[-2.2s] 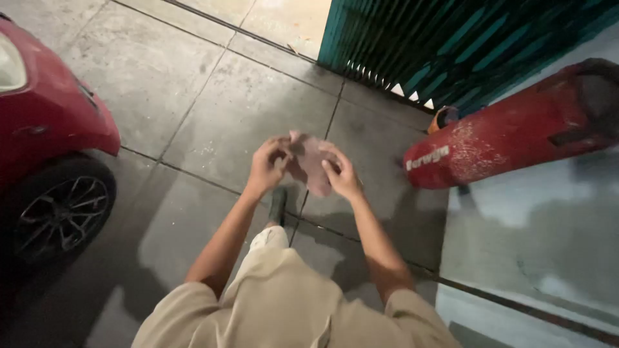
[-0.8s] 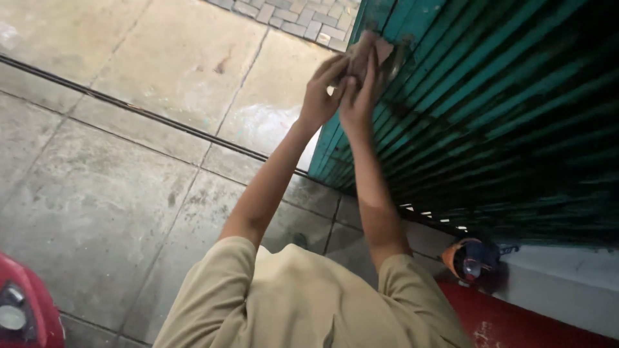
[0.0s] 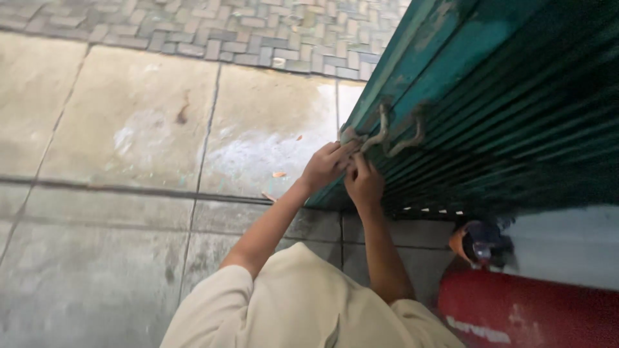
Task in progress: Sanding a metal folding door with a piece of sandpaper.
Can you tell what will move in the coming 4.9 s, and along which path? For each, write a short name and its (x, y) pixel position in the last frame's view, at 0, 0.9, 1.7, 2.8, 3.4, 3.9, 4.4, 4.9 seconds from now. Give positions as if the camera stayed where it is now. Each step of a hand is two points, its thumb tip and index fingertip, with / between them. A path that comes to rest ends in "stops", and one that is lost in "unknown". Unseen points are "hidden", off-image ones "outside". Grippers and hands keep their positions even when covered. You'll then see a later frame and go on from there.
reddish-brown sandpaper piece: (350, 143) (345, 101) (165, 225) outside outside outside outside outside
left hand: (350, 156)/(356, 144) (355, 118)/(365, 97) (152, 253)/(151, 225) outside outside outside outside outside
right hand: (353, 163)/(351, 151) (370, 125)/(354, 119) (191, 220)/(169, 198) outside outside outside outside outside

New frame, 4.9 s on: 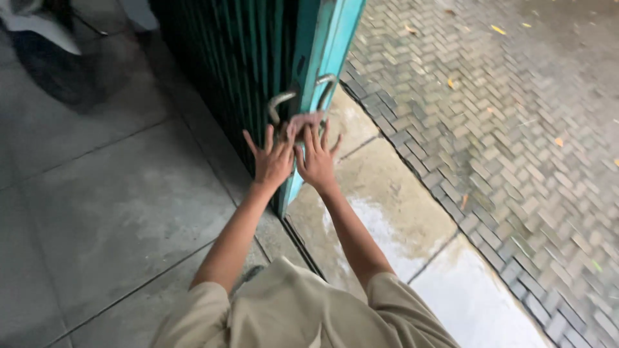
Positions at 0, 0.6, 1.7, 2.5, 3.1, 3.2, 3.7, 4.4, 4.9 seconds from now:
reddish-brown sandpaper piece: (304, 123) (304, 120) (307, 117) (298, 126) (334, 87) (331, 88) (338, 66) (327, 68) (335, 29)
left hand: (290, 145)/(296, 129) (289, 147)/(293, 125) (294, 149)/(302, 132) (289, 167)/(298, 142) (323, 144)/(333, 109) (315, 140)/(328, 112) (339, 110)/(343, 74) (342, 89)/(348, 62) (348, 66)/(353, 38)
right hand: (296, 146)/(304, 124) (290, 148)/(303, 123) (296, 147)/(305, 121) (290, 150)/(302, 126) (332, 111)/(336, 91) (324, 110)/(324, 90) (341, 73)/(333, 58) (326, 74)/(313, 64) (337, 51)/(317, 36)

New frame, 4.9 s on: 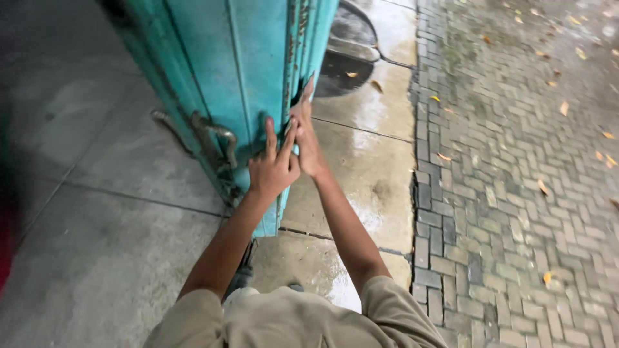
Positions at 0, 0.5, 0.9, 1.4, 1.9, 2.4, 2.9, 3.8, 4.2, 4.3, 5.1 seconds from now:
reddish-brown sandpaper piece: (302, 102) (287, 129) (286, 160) (285, 160) (292, 156) (296, 139) (292, 140) (274, 163) (268, 153) (272, 163) (277, 128)
left hand: (284, 147)/(297, 121) (281, 154)/(281, 140) (277, 167)/(285, 160) (275, 160)/(277, 155) (284, 156)/(289, 151) (294, 169)/(301, 141) (283, 149)/(288, 145) (266, 172)/(274, 163) (271, 174)/(273, 156) (272, 183)/(273, 167) (272, 157)/(278, 136)
right hand: (299, 126)/(294, 100) (288, 144)/(290, 120) (287, 168)/(280, 153) (277, 166)/(285, 162) (287, 154)/(297, 153) (293, 144)/(291, 139) (287, 147)/(289, 145) (276, 182)/(273, 160) (274, 172)/(269, 151) (275, 182)/(270, 161) (282, 161)/(292, 132)

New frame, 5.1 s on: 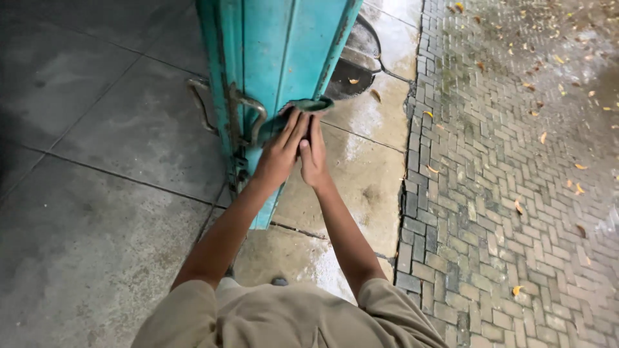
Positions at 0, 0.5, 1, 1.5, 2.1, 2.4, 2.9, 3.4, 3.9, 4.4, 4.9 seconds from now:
reddish-brown sandpaper piece: (305, 107) (301, 120) (276, 108) (274, 124) (327, 117) (318, 128) (327, 118) (330, 85) (340, 77) (345, 57) (343, 37)
left hand: (299, 134)/(308, 113) (291, 144)/(298, 130) (246, 127)/(250, 118) (251, 144)/(258, 132) (313, 146)/(322, 132) (312, 162)/(319, 140) (331, 151)/(335, 120) (327, 121)/(332, 90) (333, 112)/(344, 84) (344, 97)/(355, 66) (347, 63)/(346, 40)
right hand: (304, 141)/(315, 115) (295, 147)/(309, 122) (261, 135)/(286, 112) (264, 145)/(282, 119) (317, 142)/(333, 118) (320, 144)/(321, 128) (331, 134)/(331, 110) (333, 99)/(336, 77) (338, 92)/(329, 81) (341, 77)/(337, 58) (342, 57)/(340, 35)

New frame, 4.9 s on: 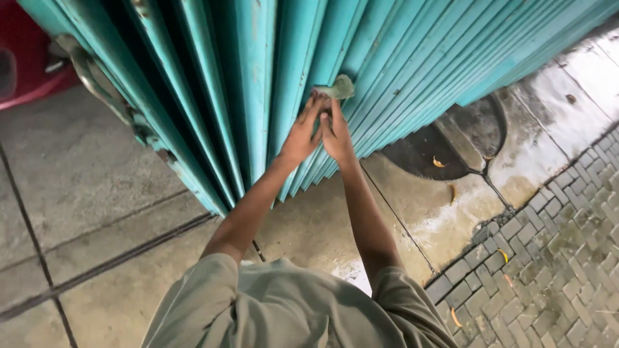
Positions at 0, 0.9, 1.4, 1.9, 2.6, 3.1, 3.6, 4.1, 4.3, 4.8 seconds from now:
reddish-brown sandpaper piece: (333, 92) (321, 94) (329, 106) (309, 129) (288, 124) (270, 140) (271, 143) (264, 155) (250, 136) (239, 156)
left hand: (324, 123)/(326, 95) (315, 117)/(313, 92) (318, 128)/(324, 107) (307, 151)/(311, 132) (266, 147)/(282, 145) (264, 151)/(262, 134) (270, 159)/(265, 138) (258, 177)/(257, 157) (239, 170)/(236, 148) (228, 185)/(231, 164)
right hand: (325, 113)/(334, 89) (319, 111)/(318, 93) (326, 126)/(328, 106) (307, 145)/(304, 131) (280, 150)/(281, 131) (274, 158)/(277, 133) (281, 156)/(279, 136) (272, 178)/(274, 163) (252, 168)/(261, 147) (237, 176)/(243, 156)

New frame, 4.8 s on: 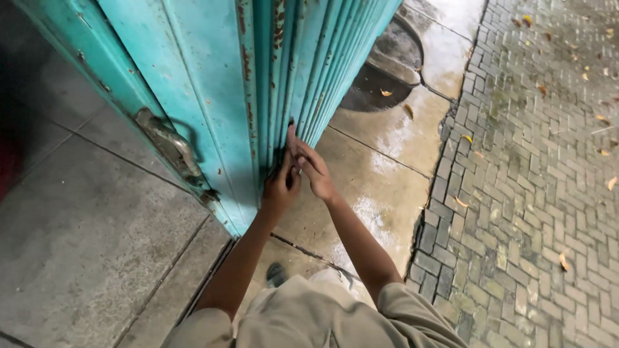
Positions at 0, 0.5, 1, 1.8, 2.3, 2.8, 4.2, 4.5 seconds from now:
reddish-brown sandpaper piece: (291, 140) (282, 155) (261, 214) (236, 159) (244, 162) (251, 161) (253, 186) (255, 176)
left hand: (294, 170)/(290, 151) (281, 191)/(283, 174) (241, 233)/(245, 229) (217, 189)/(215, 166) (221, 188)/(227, 169) (217, 187)/(230, 170) (238, 197)/(244, 185) (235, 196)/(242, 177)
right hand: (298, 158)/(294, 139) (287, 183)/(291, 159) (266, 228)/(272, 208) (254, 173)/(271, 154) (242, 177)/(264, 152) (257, 172)/(279, 157) (248, 185)/(261, 182) (253, 178)/(266, 173)

